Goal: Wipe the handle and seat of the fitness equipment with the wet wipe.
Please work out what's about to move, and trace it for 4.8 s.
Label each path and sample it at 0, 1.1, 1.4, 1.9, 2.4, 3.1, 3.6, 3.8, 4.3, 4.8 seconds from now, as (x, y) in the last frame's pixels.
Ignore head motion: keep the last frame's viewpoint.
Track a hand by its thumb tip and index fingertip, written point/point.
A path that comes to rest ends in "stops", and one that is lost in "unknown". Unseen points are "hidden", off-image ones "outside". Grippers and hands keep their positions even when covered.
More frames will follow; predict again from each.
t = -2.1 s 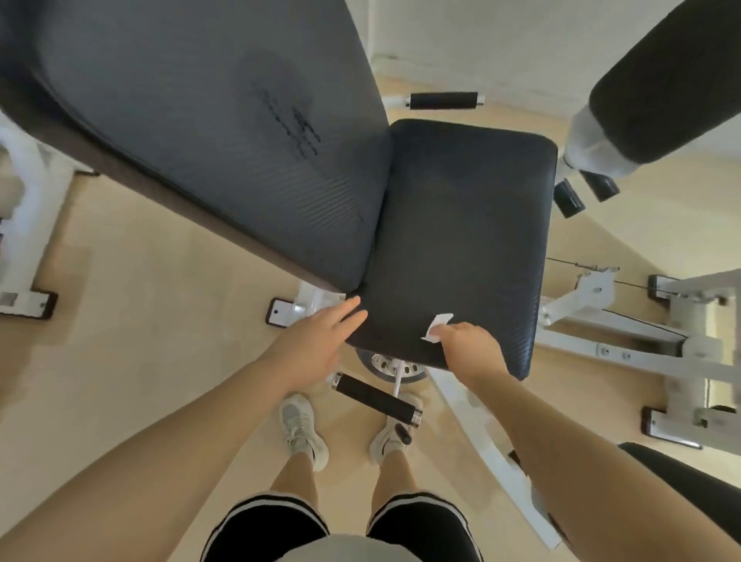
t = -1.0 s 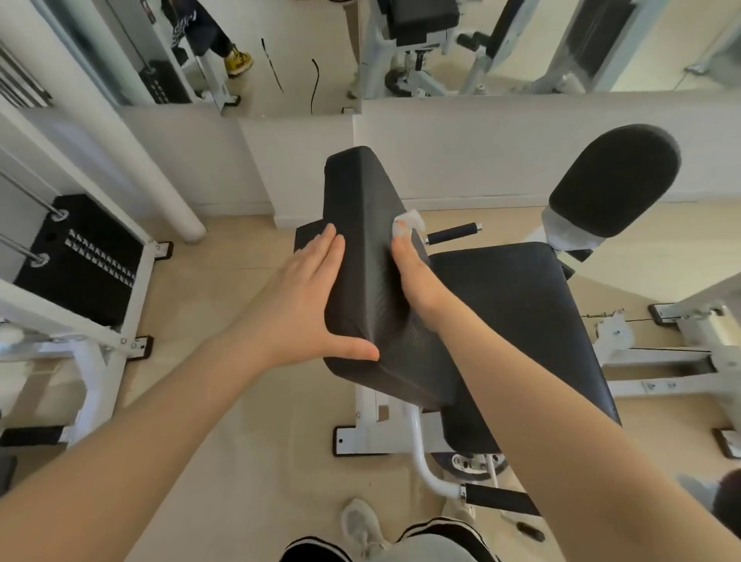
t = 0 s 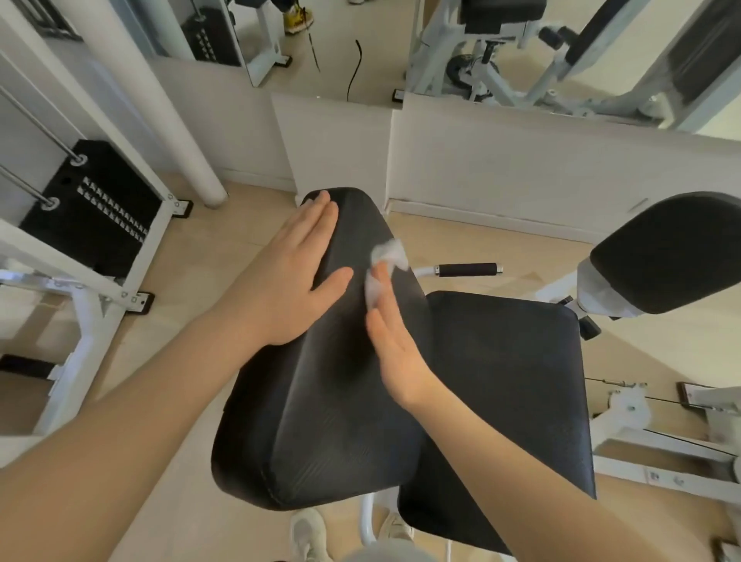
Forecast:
white wet wipe: (386, 264) (313, 477) (358, 393) (396, 448) (400, 354) (385, 274) (435, 303) (411, 256) (439, 303) (435, 399)
left hand: (350, 264)/(336, 193) (279, 329)/(307, 271) (276, 404)/(292, 329) (307, 453)/(312, 376) (353, 446)/(347, 396) (381, 391)/(385, 325) (408, 382)/(413, 322) (414, 382)/(422, 323) (399, 383)/(410, 322) (407, 381)/(418, 330)
right hand: (358, 303)/(370, 261) outside/(298, 484) (329, 417)/(336, 373) (370, 475)/(389, 430) (384, 391)/(387, 354) (371, 312)/(374, 279) (423, 307)/(407, 313) (411, 280)/(403, 258) (428, 310)/(414, 305) (407, 414)/(410, 392)

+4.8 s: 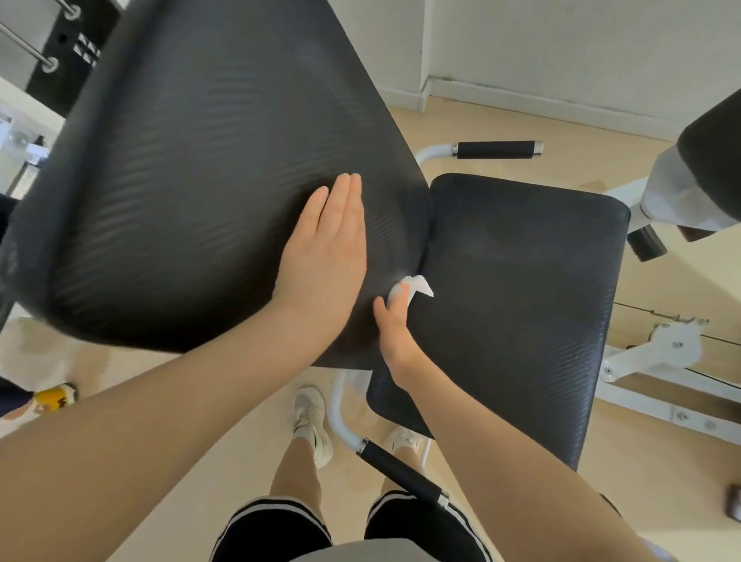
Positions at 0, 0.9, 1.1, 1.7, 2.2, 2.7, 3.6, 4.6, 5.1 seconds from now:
white wet wipe: (410, 289) (320, 275) (271, 274) (61, 97) outside (45, 233) (286, 350) (394, 457) (447, 534)
left hand: (354, 248)/(365, 177) (200, 385)/(250, 309) (135, 390)/(176, 318) (21, 266)/(47, 170) (44, 128)/(126, 101) outside/(11, 137) (202, 442)/(233, 400) (337, 460)/(358, 433) (357, 490)/(381, 454)
right hand: (372, 300)/(383, 279) (268, 360)/(285, 291) (246, 370)/(255, 290) (65, 175)/(103, 135) outside (12, 310)/(29, 229) (298, 364)/(298, 340) (403, 483)/(412, 460) (458, 514)/(463, 525)

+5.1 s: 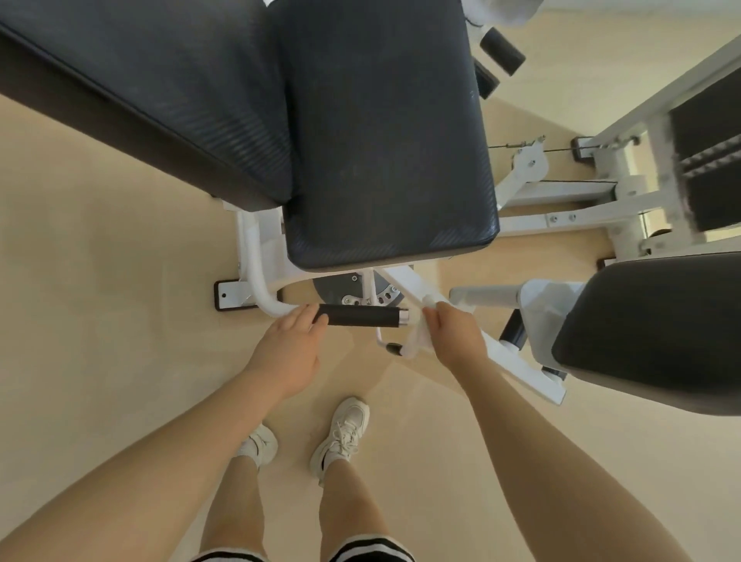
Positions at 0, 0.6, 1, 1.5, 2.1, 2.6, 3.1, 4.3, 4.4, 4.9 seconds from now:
white wet wipe: (418, 333) (623, 347) (583, 344) (586, 317) (610, 321) (635, 296) (712, 243) (689, 373) (695, 371) (655, 380)
black oval knee pad: (660, 330) (660, 330) (660, 330) (660, 330) (678, 344) (684, 331) (691, 336) outside outside outside
left hand: (316, 342)/(327, 300) (508, 337)/(517, 309) (512, 302)/(517, 285) (553, 299)/(558, 279) (633, 333)/(615, 320) (642, 332)/(621, 315) (636, 323)/(611, 290) (705, 375)/(711, 352) (706, 358)/(681, 342) (738, 367)/(693, 346)
right hand: (419, 308)/(428, 319) (643, 369)/(625, 322) (589, 373)/(580, 327) (593, 334)/(575, 303) (629, 323)/(593, 320) (655, 290)/(617, 293) (725, 249)/(703, 258) outside/(688, 360) outside/(696, 353) (675, 417)/(659, 402)

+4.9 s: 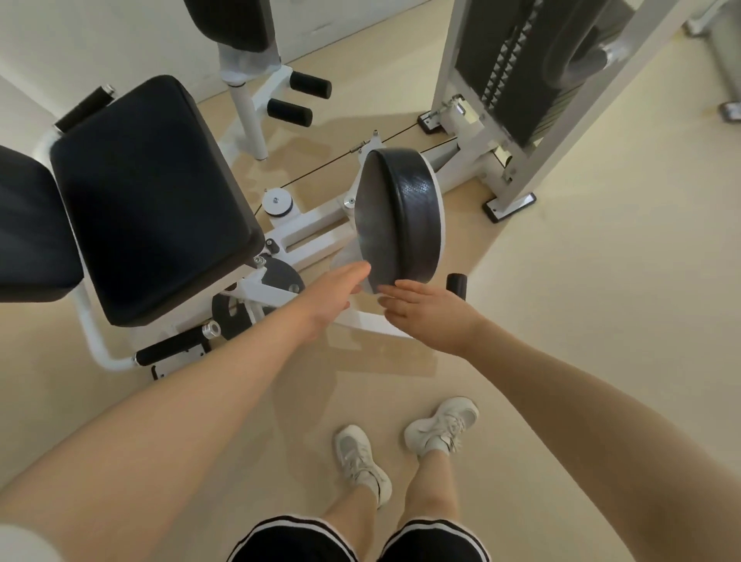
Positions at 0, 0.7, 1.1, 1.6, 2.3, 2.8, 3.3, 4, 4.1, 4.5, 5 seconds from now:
white wet wipe: (383, 294) (420, 182) (412, 187) (432, 185) (500, 31) (459, 18) outside outside outside outside outside
black oval knee pad: (399, 218) (398, 240) (398, 241) (400, 232) (422, 205) (404, 205) (372, 142) hidden hidden hidden hidden
black oval knee pad: (232, 21) (232, 21) (232, 21) (232, 21) (232, 21) (232, 21) (232, 21) (232, 21) (232, 21) (232, 21) outside
left hand: (366, 260)/(369, 257) (429, 205)/(419, 172) (424, 212)/(413, 180) (426, 215)/(409, 186) (423, 150)/(397, 150) (418, 118)/(398, 130) outside/(272, 5) (218, 25)/(203, 9) (213, 26)/(197, 10) (216, 35)/(199, 19) outside/(224, 27)
right hand: (409, 316)/(398, 310) (422, 184)/(413, 210) (419, 194)/(412, 215) (435, 176)/(423, 190) (493, 28)/(499, 16) (463, 17)/(454, 12) outside outside (231, 17)/outside outside (192, 2)/outside

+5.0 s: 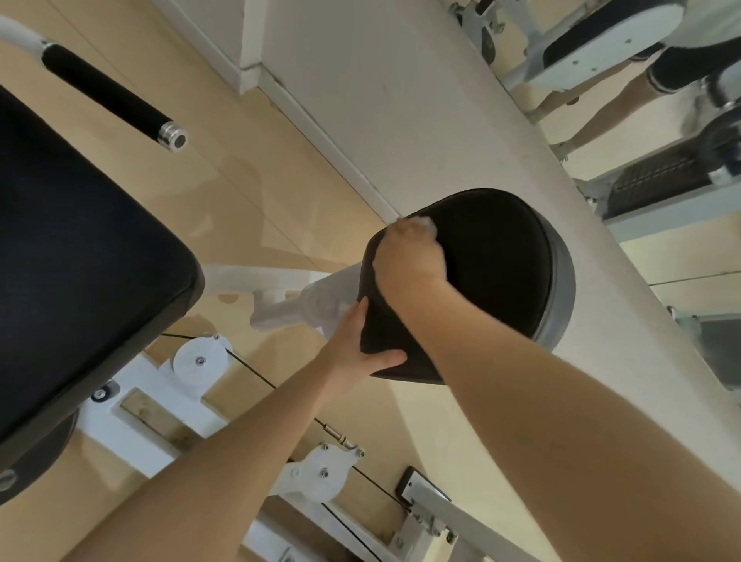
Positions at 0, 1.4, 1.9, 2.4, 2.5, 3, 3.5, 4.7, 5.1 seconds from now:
white wet wipe: (421, 226) (545, 243) (435, 374) (405, 359) (463, 366) (382, 318) (383, 424) hidden hidden
black oval knee pad: (465, 284) (451, 260) (459, 261) (453, 235) (452, 237) (464, 259) (432, 258) stops
left hand: (416, 350)/(375, 295) (488, 331)/(479, 232) (421, 307)/(450, 262) (355, 354)/(393, 312) (359, 350)/(393, 312) (345, 343)/(374, 309) (361, 382)/(375, 342) unknown
right hand: (383, 251)/(393, 229) (562, 280)/(559, 231) (436, 377)/(427, 361) (416, 367)/(409, 355) (454, 374)/(453, 365) (376, 375)/(377, 366) (415, 418)/(396, 412) unknown

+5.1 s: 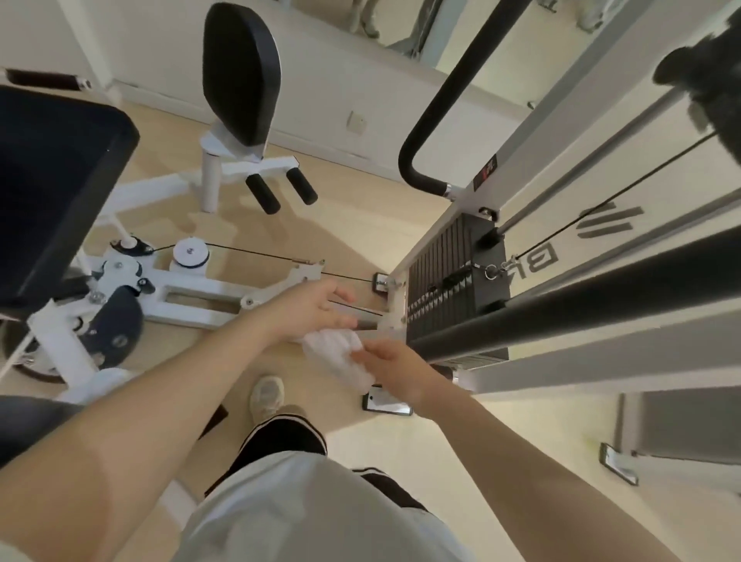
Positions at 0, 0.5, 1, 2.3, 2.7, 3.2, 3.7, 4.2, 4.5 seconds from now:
white wet wipe: (339, 355) (458, 410) (466, 359) (418, 356) (425, 364) (412, 371) (400, 374) (422, 367) (442, 369)
left hand: (359, 320)/(358, 304) (481, 368)/(487, 337) (461, 365)/(479, 338) (438, 369)/(436, 340) (413, 360)/(428, 337) (420, 351)/(442, 333) (415, 352)/(428, 329) (397, 352)/(418, 335) (405, 340)/(424, 337)
right hand: (351, 350)/(344, 363) (458, 409)/(455, 398) (481, 376)/(478, 365) (406, 374)/(406, 344) (410, 367)/(407, 351) (390, 371)/(406, 344) (398, 369)/(406, 348) (397, 379)/(401, 351) (417, 390)/(433, 337)

